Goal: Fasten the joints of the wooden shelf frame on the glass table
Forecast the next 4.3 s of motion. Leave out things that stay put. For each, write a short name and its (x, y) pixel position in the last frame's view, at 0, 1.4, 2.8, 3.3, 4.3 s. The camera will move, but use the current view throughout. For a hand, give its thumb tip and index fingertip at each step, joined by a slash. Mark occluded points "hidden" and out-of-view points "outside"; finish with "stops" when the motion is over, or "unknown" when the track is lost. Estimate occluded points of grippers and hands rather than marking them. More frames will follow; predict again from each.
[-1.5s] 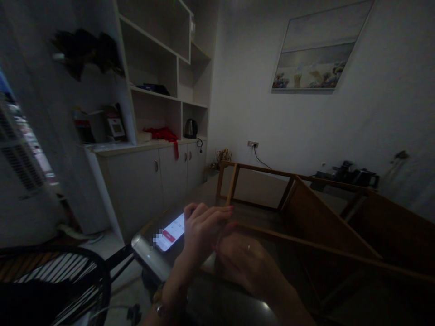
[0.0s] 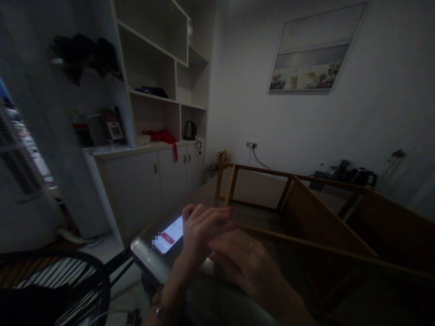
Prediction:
right hand: (215, 258)/(208, 251) (216, 245)/(209, 233) (220, 255)/(216, 251) (216, 250)/(214, 256) (215, 246)/(209, 241)

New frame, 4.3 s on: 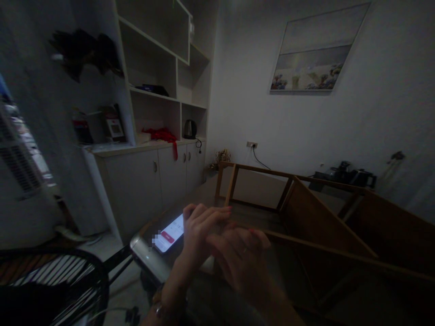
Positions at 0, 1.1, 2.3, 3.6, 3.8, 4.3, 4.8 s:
right hand: (216, 246)/(209, 240) (212, 260)/(216, 260) (220, 251)/(215, 254) (215, 252)/(211, 241) (216, 253)/(210, 252) (213, 257)/(210, 254) (221, 258)/(217, 255)

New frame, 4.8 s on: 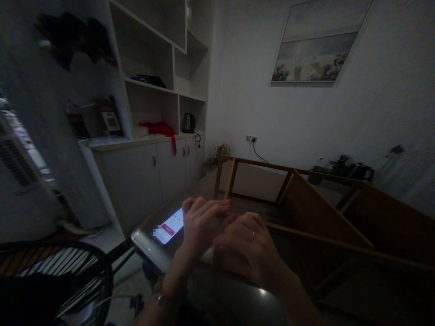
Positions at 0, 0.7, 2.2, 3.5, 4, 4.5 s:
right hand: (220, 248)/(216, 246) (217, 241)/(218, 238) (221, 245)/(217, 247) (218, 237)/(228, 242) (220, 239)/(225, 237) (217, 243)/(204, 239)

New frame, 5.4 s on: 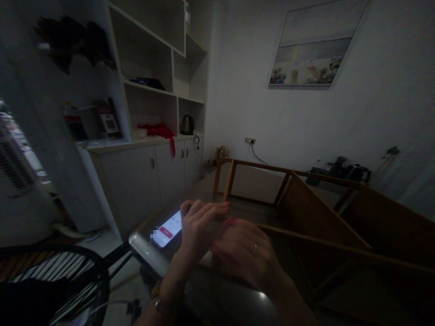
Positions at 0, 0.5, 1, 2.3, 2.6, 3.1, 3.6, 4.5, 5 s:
left hand: (227, 215)/(228, 213) (227, 215)/(227, 214) (227, 215)/(229, 212) (228, 218)/(228, 207) (222, 220)/(227, 211) (218, 215)/(227, 206) (223, 214)/(228, 207) stops
right hand: (218, 248)/(216, 252) (216, 251)/(204, 243) (223, 255)/(205, 240) (206, 251)/(209, 243) (208, 251)/(209, 246) (209, 251)/(206, 246) (213, 251)/(204, 242) (218, 250)/(204, 239) (212, 256)/(200, 246)

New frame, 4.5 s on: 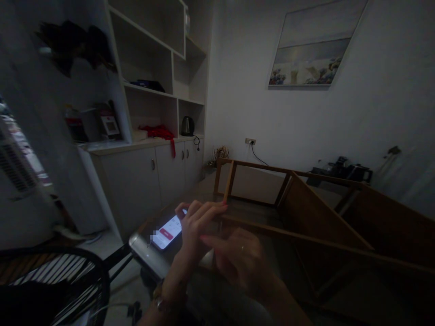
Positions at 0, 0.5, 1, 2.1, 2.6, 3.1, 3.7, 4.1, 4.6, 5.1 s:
right hand: (218, 252)/(205, 241) (212, 258)/(200, 248) (212, 252)/(211, 248) (216, 251)/(209, 242) (221, 256)/(219, 250) (214, 248)/(210, 245) (211, 257)/(212, 250) (211, 249)/(213, 253) (216, 247)/(212, 247) (215, 253)/(205, 239)

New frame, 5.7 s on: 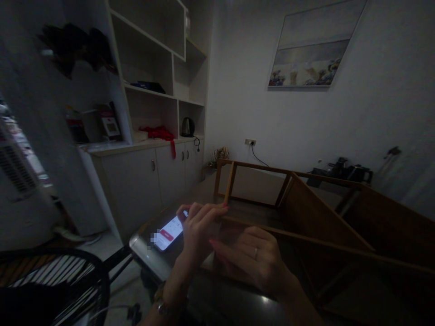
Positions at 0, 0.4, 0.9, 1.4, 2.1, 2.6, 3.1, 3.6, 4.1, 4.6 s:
small metal hex key: (221, 229) (221, 229) (222, 229) (221, 228) hidden hidden hidden hidden (239, 257) (246, 236)
left hand: (230, 223)/(227, 212) (227, 220)/(227, 213) (224, 218)/(227, 212) (223, 219)/(228, 213) (236, 223)/(230, 212) (235, 219)/(230, 210) (239, 221)/(230, 208) (240, 220)/(231, 207) (239, 222)/(230, 208) (235, 219)/(230, 209)
right hand: (223, 252)/(213, 243) (215, 256)/(207, 238) (212, 247)/(215, 242) (220, 250)/(214, 240) (210, 262)/(200, 260) (226, 254)/(222, 235) outside outside (236, 277)/(237, 265) (232, 254)/(227, 243)

